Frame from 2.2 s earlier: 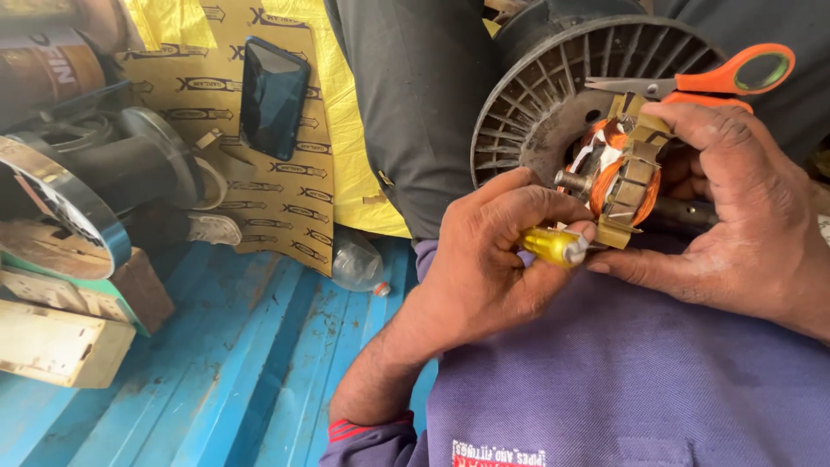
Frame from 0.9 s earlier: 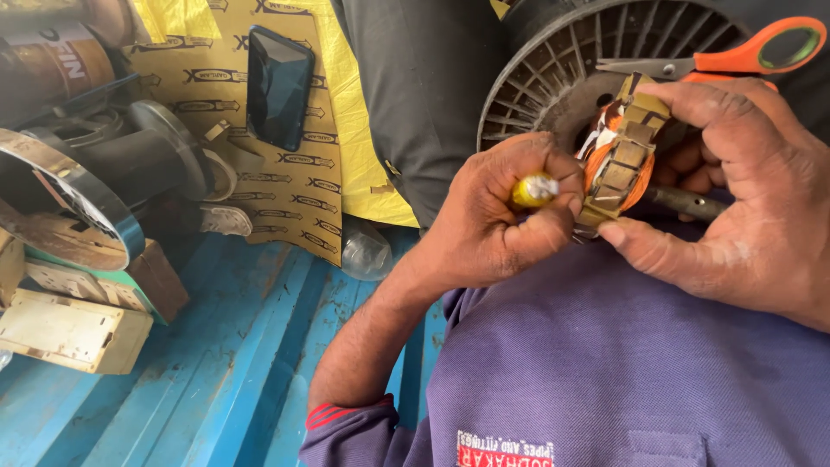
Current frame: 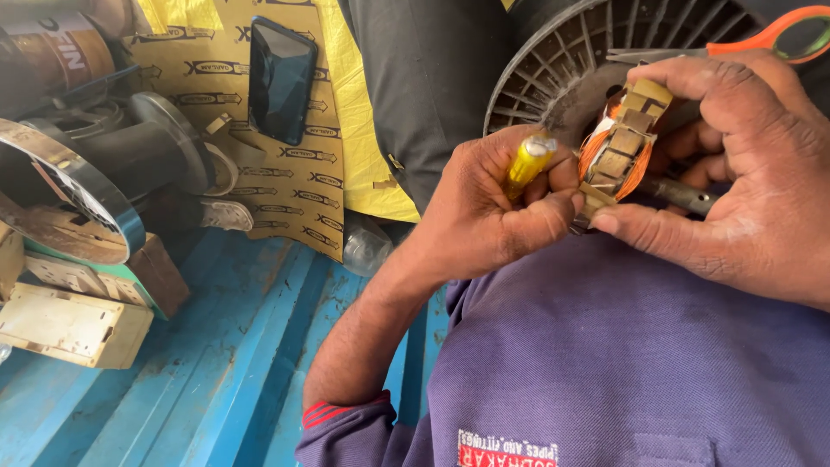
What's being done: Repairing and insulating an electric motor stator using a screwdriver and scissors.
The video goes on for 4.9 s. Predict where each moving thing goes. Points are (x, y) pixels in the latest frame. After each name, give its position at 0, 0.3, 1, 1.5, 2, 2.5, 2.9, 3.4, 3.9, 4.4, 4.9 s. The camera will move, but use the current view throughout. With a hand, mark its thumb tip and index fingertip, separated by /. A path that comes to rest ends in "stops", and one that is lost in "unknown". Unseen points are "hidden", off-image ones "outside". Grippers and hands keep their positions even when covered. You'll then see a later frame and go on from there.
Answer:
motor stator with copper windings: (620, 153) (613, 153) (602, 146) (598, 142) (598, 145) (604, 141) (605, 143) (610, 140) (607, 134) (627, 135) (628, 121)
yellow tester screwdriver: (527, 166) (509, 219) (527, 266) (520, 269) (456, 210) (527, 225) (528, 216) (519, 195) (528, 218) (535, 178) (571, 248)
left hand: (573, 204)/(554, 204) (567, 206)/(550, 204) (551, 234)/(559, 195) (550, 236)/(557, 193) (514, 189)/(511, 177) (556, 202)/(546, 180) (563, 200)/(549, 179) (556, 200)/(542, 192) (564, 213)/(540, 192) (570, 196)/(555, 187) (584, 211)/(585, 163)
right hand: (609, 223)/(642, 76) (604, 220)/(636, 77) (592, 209)/(623, 68) (593, 205)/(619, 67) (597, 204)/(623, 74) (603, 206)/(623, 72) (596, 210)/(620, 75) (610, 208)/(625, 76) (596, 211)/(621, 76) (613, 207)/(641, 64) (608, 200)/(626, 61)

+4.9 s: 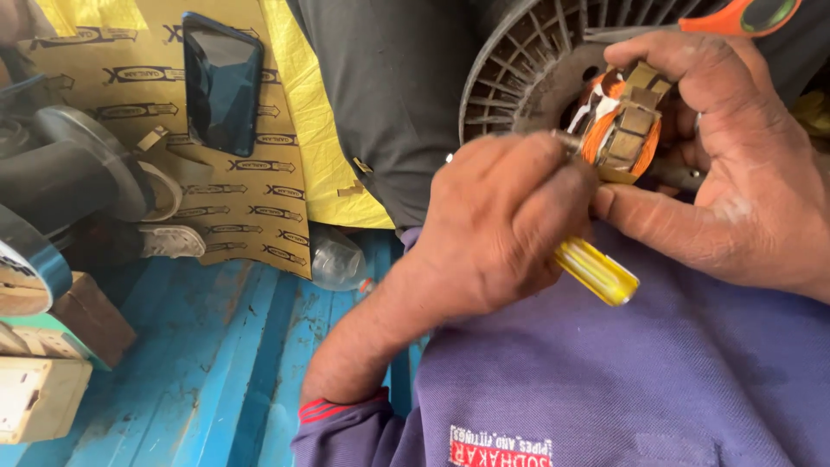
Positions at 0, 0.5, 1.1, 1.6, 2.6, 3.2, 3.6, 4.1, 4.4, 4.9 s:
motor stator with copper windings: (622, 125) (615, 122) (611, 126) (614, 133) (621, 137) (606, 137) (601, 126) (595, 126) (602, 124) (602, 125)
yellow tester screwdriver: (581, 261) (577, 256) (575, 271) (556, 280) (566, 280) (500, 301) (453, 189) (477, 179) (483, 175) (488, 172)
left hand: (588, 220)/(591, 173) (565, 200)/(576, 165) (567, 212)/(578, 172) (584, 208)/(582, 183) (594, 214)/(597, 184) (572, 248)/(567, 218) (504, 201)/(508, 160) (542, 190)/(546, 167) (546, 191)/(552, 174) (550, 196)/(553, 179)
right hand: (605, 205)/(620, 63) (597, 200)/(620, 45) (596, 202)/(620, 47) (603, 201)/(616, 51) (616, 204)/(618, 59) (617, 204)/(620, 52) (619, 208)/(633, 40) (611, 211)/(621, 57) (618, 207)/(626, 55) (620, 215)/(621, 61)

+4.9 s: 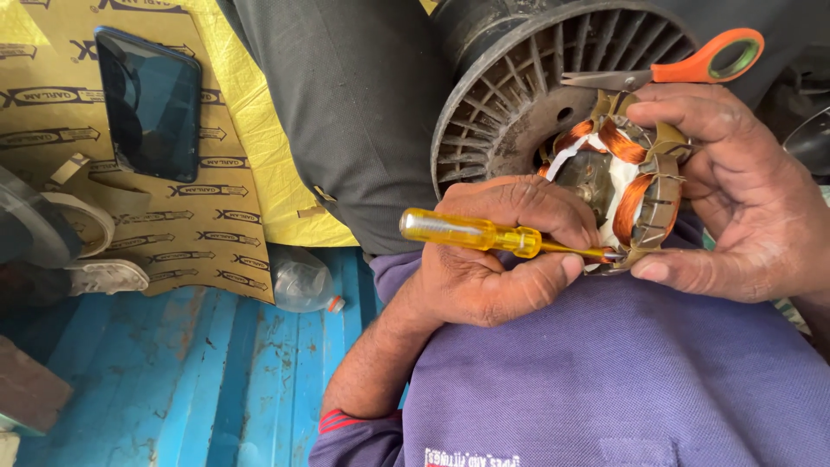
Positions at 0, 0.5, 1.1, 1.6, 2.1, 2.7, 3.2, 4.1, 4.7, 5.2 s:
motor stator with copper windings: (615, 182) (622, 185) (620, 140) (552, 22) (560, 2) (558, 78) (614, 121) (601, 46) (595, 39) (582, 47)
yellow tester screwdriver: (499, 237) (503, 194) (475, 136) (462, 81) (599, 64) (573, 46) (580, 131) (537, 114) (584, 207) (580, 233)
left hand: (571, 266)/(574, 247) (569, 246)/(566, 239) (561, 169)/(563, 179) (492, 126)/(508, 112) (560, 99)/(550, 72) (569, 106)/(558, 48) (569, 155)/(590, 115) (531, 141)/(539, 107) (557, 186)/(545, 111) (542, 185)/(537, 127)
right hand: (635, 273)/(637, 119) (638, 275)/(633, 118) (640, 206)/(638, 43) (573, 34)/outside (574, 1)/outside (587, 88)/outside (613, 182)/(635, 22) (589, 169)/outside (575, 168)/outside (566, 180)/outside

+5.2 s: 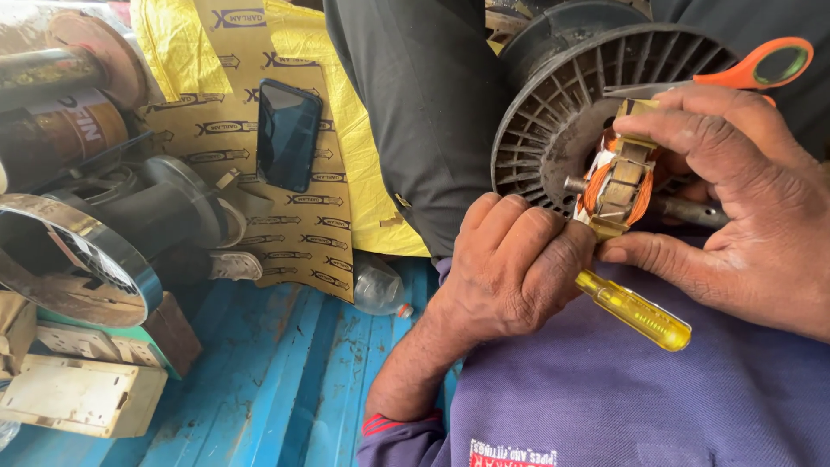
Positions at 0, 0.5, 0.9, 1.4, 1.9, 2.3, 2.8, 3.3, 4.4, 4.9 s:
motor stator with copper windings: (620, 174) (619, 177) (622, 177) (627, 182) (635, 180) (639, 180) (635, 182) (628, 186) (621, 175) (616, 178)
yellow tester screwdriver: (616, 300) (605, 316) (603, 317) (593, 333) (597, 330) (590, 328) (566, 314) (553, 312) (583, 320) (568, 316)
left hand: (591, 263)/(584, 226) (592, 242)/(586, 238) (598, 238)/(597, 224) (606, 263)/(631, 238) (607, 271)/(643, 247) (609, 272)/(636, 241) (607, 255)/(600, 229) (598, 254)/(588, 235) (581, 262)/(600, 227) (577, 264)/(602, 236)
right hand: (612, 259)/(632, 131) (615, 257)/(634, 124) (622, 255)/(640, 125) (630, 250)/(647, 125) (640, 260)/(662, 152) (631, 252)/(633, 240) (633, 268)/(656, 248) (641, 241)/(615, 245) (615, 256)/(633, 224) (602, 253)/(621, 231)

